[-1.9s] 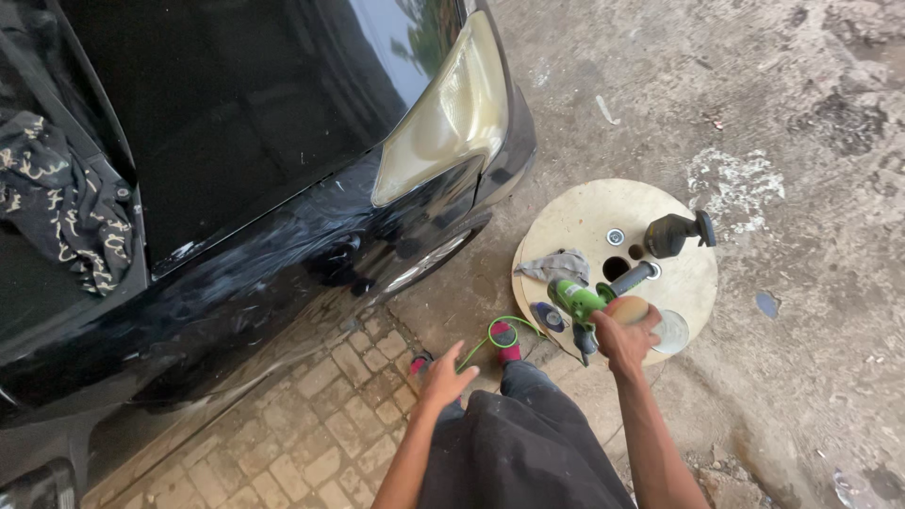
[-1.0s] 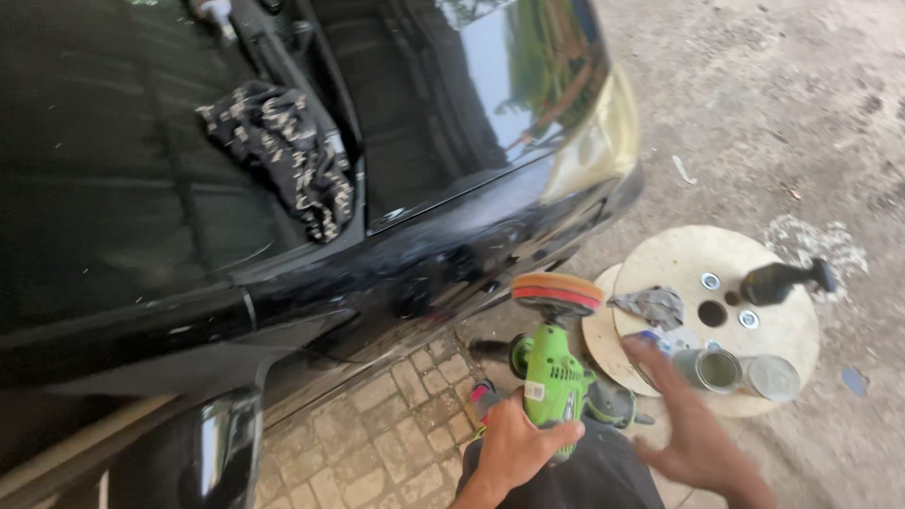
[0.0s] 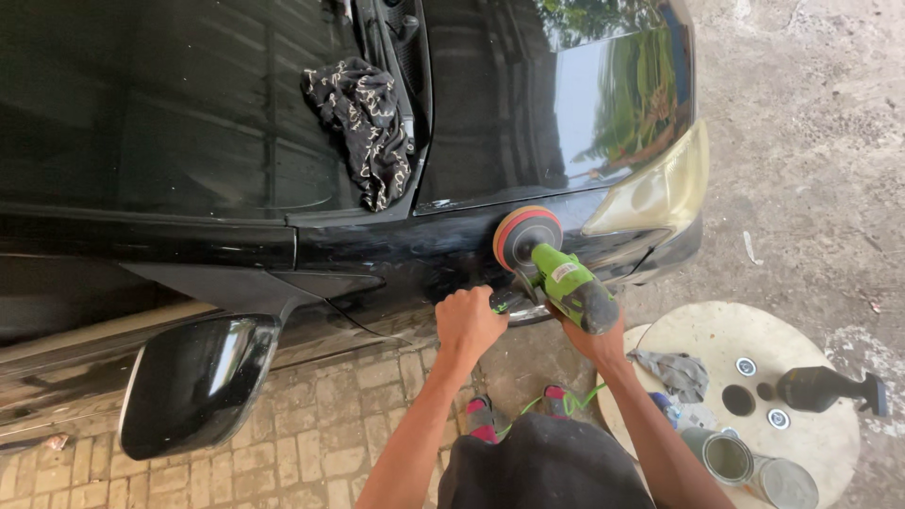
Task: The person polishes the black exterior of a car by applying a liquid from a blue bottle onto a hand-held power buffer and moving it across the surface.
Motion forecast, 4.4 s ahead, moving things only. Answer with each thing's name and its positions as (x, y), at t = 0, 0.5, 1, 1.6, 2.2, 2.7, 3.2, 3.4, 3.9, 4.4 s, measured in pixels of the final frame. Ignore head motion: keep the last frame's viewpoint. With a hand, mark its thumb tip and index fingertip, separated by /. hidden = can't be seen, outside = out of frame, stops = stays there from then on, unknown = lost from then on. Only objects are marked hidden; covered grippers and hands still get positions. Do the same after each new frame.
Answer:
green power buffer with orange pad: (554, 271) (505, 273) (418, 288) (433, 269) (543, 251) (605, 230) (579, 206) (546, 208) (431, 241) (308, 272)
left hand: (504, 311)/(491, 295) (454, 320)/(440, 308) (376, 347)/(365, 335) (407, 330)/(382, 317) (520, 290)/(496, 273) (588, 255)/(561, 243) (552, 240)/(520, 227) (517, 245)/(486, 231) (402, 289)/(374, 276) (278, 331)/(244, 324)
right hand: (548, 302)/(566, 274) (504, 308)/(515, 285) (438, 334)/(451, 321) (462, 312)/(477, 297) (568, 292)/(585, 288) (623, 266)/(643, 277) (595, 239)/(622, 256) (566, 240)/(592, 249) (462, 272)/(494, 263) (351, 302)/(387, 276)

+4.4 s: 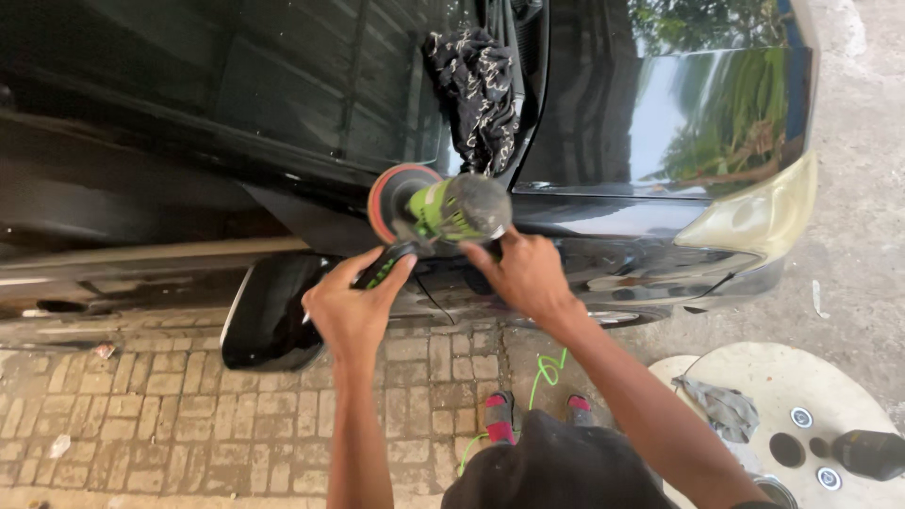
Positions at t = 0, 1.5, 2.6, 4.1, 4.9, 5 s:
green power buffer with orange pad: (436, 209) (745, 222) (461, 224) (688, 267) (525, 282) (504, 282)
left hand: (406, 257)/(375, 245) (725, 245)/(691, 231) (431, 271)/(405, 260) (655, 293)/(634, 276) (492, 313)/(462, 305) (469, 311)/(439, 302)
right hand: (465, 248)/(497, 232) (752, 258)/(757, 270) (489, 266)/(504, 256) (683, 303)/(695, 287) (539, 330)/(544, 307) (522, 326)/(527, 305)

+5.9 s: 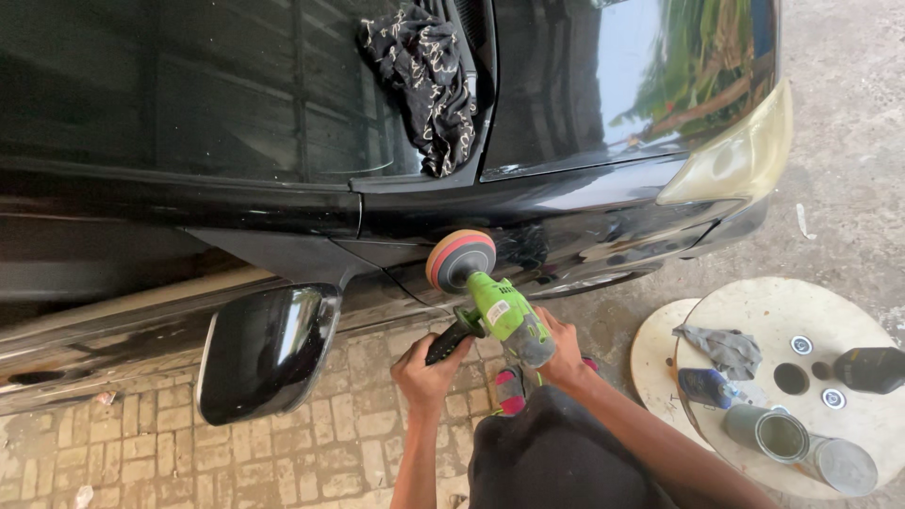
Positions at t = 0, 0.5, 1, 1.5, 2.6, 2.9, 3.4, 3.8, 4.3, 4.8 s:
green power buffer with orange pad: (493, 301) (413, 293) (508, 290) (482, 299) (671, 267) (624, 279) (493, 309) (470, 310) (583, 295) (676, 268)
left hand: (465, 338)/(441, 339) (392, 335)/(369, 335) (482, 328)/(454, 324) (459, 337)/(433, 337) (656, 288)/(622, 286) (603, 307)/(569, 301) (467, 346)/(443, 347) (450, 351)/(427, 352) (571, 325)/(543, 320) (663, 289)/(630, 287)
right hand: (518, 339)/(518, 316) (454, 327)/(454, 291) (528, 328)/(533, 309) (505, 336)/(513, 319) (649, 300)/(648, 297) (610, 312)/(609, 305) (507, 345)/(510, 320) (490, 346)/(495, 324) (574, 338)/(573, 317) (654, 298)/(659, 285)

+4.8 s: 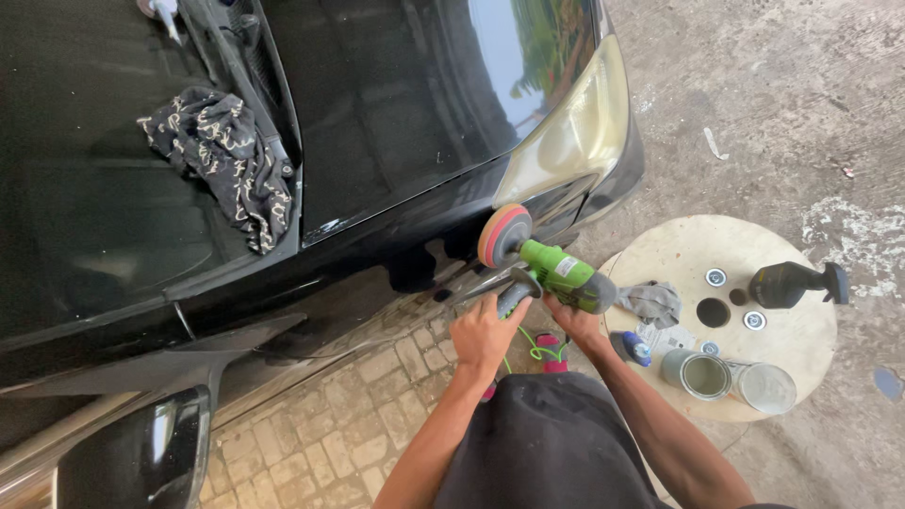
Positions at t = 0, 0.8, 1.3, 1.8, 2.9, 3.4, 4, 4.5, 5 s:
green power buffer with orange pad: (550, 264) (519, 274) (564, 259) (469, 315) (355, 364) (319, 374) (426, 325) (340, 357) (443, 311)
left hand: (526, 298)/(496, 302) (497, 314)/(466, 313) (539, 290)/(508, 295) (438, 356)/(410, 359) (333, 409)/(319, 412) (303, 417)/(290, 418) (392, 371)/(365, 372) (319, 402)/(302, 412) (414, 358)/(391, 367)
right hand: (546, 292)/(549, 277) (520, 303)/(522, 289) (558, 285)/(561, 277) (478, 339)/(483, 324) (389, 389)/(387, 370) (363, 394)/(351, 362) (443, 353)/(450, 338) (376, 378)/(371, 358) (458, 336)/(462, 320)

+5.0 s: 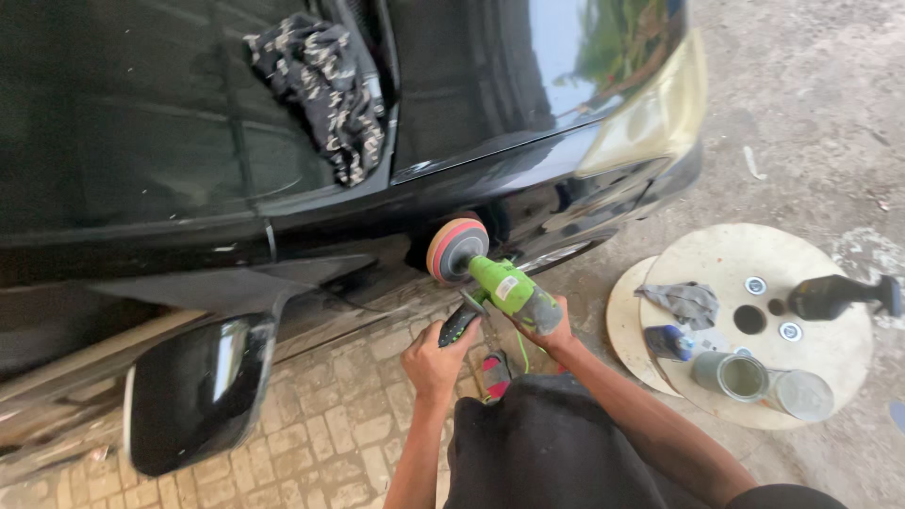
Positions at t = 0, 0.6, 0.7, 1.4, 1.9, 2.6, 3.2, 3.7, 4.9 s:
green power buffer with orange pad: (498, 281) (592, 245) (576, 251) (399, 311) (488, 278) (567, 243) (367, 301) (399, 270) (410, 247)
left hand: (473, 320)/(449, 328) (568, 272)/(534, 276) (553, 279)/(520, 280) (377, 358)/(356, 368) (464, 320)/(437, 329) (536, 276)/(501, 276) (341, 353)/(318, 354) (380, 325)/(353, 335) (385, 303)/(358, 314)
right hand: (505, 312)/(510, 296) (584, 275)/(588, 262) (568, 285)/(565, 272) (428, 337)/(431, 321) (498, 314)/(504, 303) (559, 278)/(564, 264) (404, 338)/(406, 309) (429, 311)/(437, 299) (437, 287)/(442, 258)

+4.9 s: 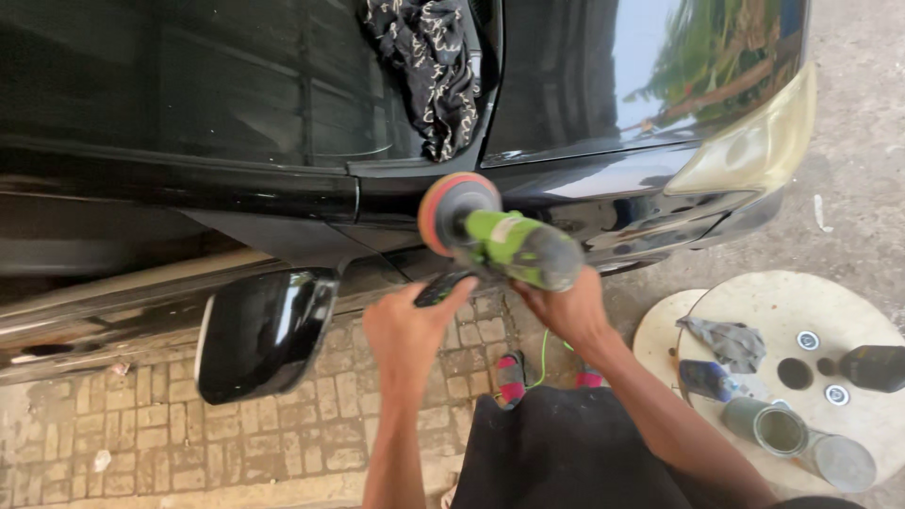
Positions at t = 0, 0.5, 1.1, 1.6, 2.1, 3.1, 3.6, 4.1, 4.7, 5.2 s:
green power buffer with orange pad: (499, 235) (463, 226) (709, 180) (682, 165) (434, 196) (738, 185) (535, 281) (433, 313) (549, 305) (427, 327)
left hand: (471, 285)/(437, 290) (440, 273)/(385, 310) (696, 207)/(633, 222) (660, 197)/(596, 213) (415, 251)/(358, 307) (721, 210)/(665, 218) (501, 316)/(469, 315) (407, 348)/(388, 347) (517, 332)/(491, 324) (408, 362)/(387, 364)
right hand: (514, 279)/(524, 252) (484, 267)/(496, 251) (710, 220)/(716, 199) (682, 204)/(691, 187) (462, 237)/(474, 216) (726, 221)/(735, 204) (534, 315)/(544, 298) (450, 343)/(452, 311) (544, 335)/(551, 323) (444, 354)/(445, 327)

